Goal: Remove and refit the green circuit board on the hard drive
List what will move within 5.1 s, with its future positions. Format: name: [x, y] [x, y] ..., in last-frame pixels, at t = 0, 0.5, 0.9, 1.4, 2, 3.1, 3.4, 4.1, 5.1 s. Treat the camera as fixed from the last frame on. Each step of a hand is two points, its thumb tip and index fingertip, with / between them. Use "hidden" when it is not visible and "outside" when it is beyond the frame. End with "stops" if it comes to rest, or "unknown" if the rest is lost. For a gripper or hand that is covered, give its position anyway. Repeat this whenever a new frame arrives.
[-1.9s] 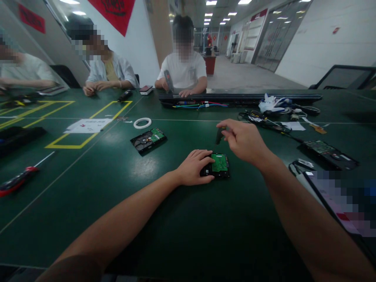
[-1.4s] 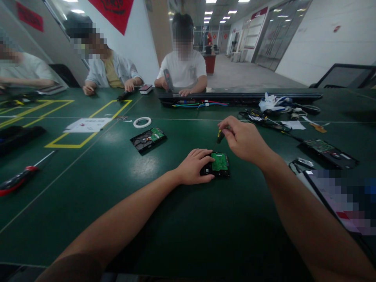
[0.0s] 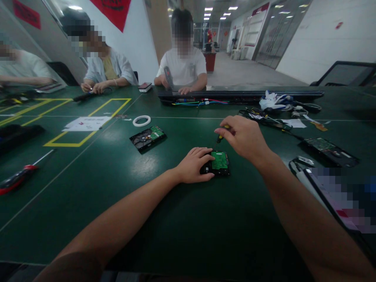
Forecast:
right hand: [217, 129]/[221, 130] [221, 131]/[218, 130] [224, 131]/[218, 129] [224, 131]/[218, 131] [220, 131]/[220, 131] [220, 132]/[216, 124] [220, 133]/[216, 129] [226, 130]/[217, 125] [225, 132]/[218, 130]

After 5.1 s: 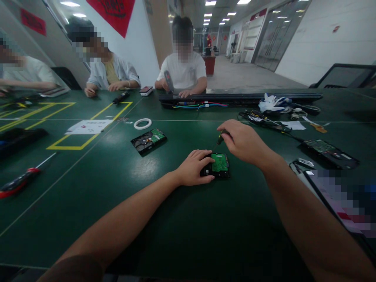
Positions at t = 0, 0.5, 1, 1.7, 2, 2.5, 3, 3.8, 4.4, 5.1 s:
right hand: [224, 134]/[217, 132] [224, 136]/[215, 132] [215, 136]/[219, 134] [219, 137]/[216, 138] [221, 137]/[216, 131] [219, 135]/[219, 134] [225, 135]/[217, 132] [221, 135]/[219, 135] [221, 137]/[219, 135] [217, 136]/[220, 132]

